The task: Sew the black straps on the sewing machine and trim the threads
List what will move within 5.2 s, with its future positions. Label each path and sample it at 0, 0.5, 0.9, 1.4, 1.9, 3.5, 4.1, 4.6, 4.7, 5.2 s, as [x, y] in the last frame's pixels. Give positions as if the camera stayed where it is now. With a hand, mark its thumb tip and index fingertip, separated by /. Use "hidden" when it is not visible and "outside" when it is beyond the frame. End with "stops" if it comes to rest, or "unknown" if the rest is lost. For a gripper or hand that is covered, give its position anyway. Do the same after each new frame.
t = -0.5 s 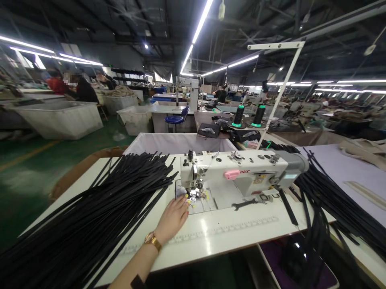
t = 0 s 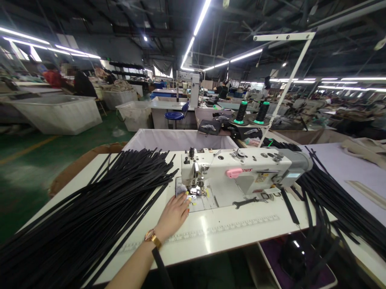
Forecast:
black strap: hidden hidden hidden hidden hidden [175, 171] [178, 190] stops
black strap: hidden [189, 238] [194, 225] [191, 223] [192, 222] [194, 221] [198, 235] stops
small thread snips: hidden hidden [201, 218] [197, 212] [198, 212] hidden [185, 199] [185, 196] stops
left hand: [187, 209]/[191, 201] [186, 209]/[191, 199] [183, 206]/[189, 198] [185, 207]/[190, 198] [186, 208]/[191, 198] [179, 182]/[180, 184] [175, 190]/[174, 194] stops

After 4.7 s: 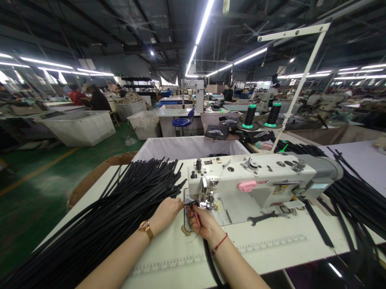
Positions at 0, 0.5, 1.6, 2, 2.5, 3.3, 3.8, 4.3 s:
black strap: [186, 204] [185, 204] [152, 227] [151, 227] [149, 230] [150, 239] [164, 229] [166, 227]
small thread snips: [194, 213] [193, 213] [159, 266] [162, 275] [176, 260] [200, 267] [186, 266] [184, 266]
left hand: [183, 206]/[185, 207] [181, 206]/[184, 208] [149, 273]/[164, 259] [153, 269]/[159, 284] [160, 285]/[171, 280] outside/[183, 264] [178, 271]/[187, 248] [180, 271]/[188, 251]
right hand: [192, 204]/[190, 209] [190, 204]/[192, 209] [162, 275]/[161, 261] [162, 281]/[160, 269] [182, 266]/[177, 258] [205, 279]/[200, 261] [192, 276]/[187, 263] [191, 275]/[185, 260]

